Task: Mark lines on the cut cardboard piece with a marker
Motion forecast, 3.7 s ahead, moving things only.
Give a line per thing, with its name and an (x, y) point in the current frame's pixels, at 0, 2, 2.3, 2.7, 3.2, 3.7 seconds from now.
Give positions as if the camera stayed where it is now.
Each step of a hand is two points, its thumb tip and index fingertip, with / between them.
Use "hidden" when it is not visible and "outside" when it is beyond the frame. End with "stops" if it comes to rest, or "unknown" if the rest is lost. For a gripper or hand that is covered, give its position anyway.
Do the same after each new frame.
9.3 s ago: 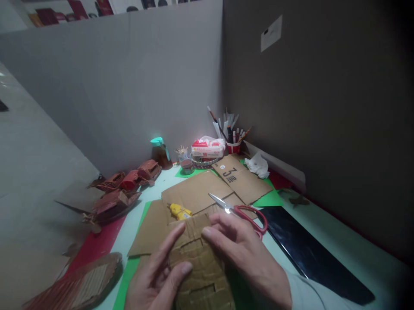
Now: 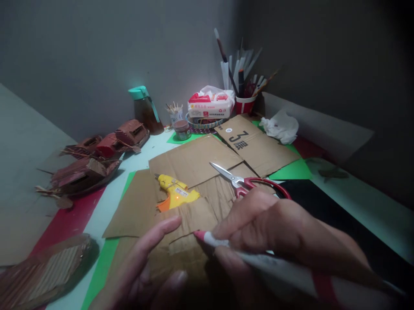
cut cardboard piece with slot: hidden hidden hidden hidden (151, 262) (131, 278)
white marker with red tip: (278, 269) (238, 156) (229, 157) (218, 160) (156, 243) (136, 245)
right hand: (225, 251)/(229, 269) (243, 159)/(230, 171) (230, 156)/(227, 175) (213, 161)/(217, 179) (172, 251)/(181, 276) (164, 263)/(171, 259)

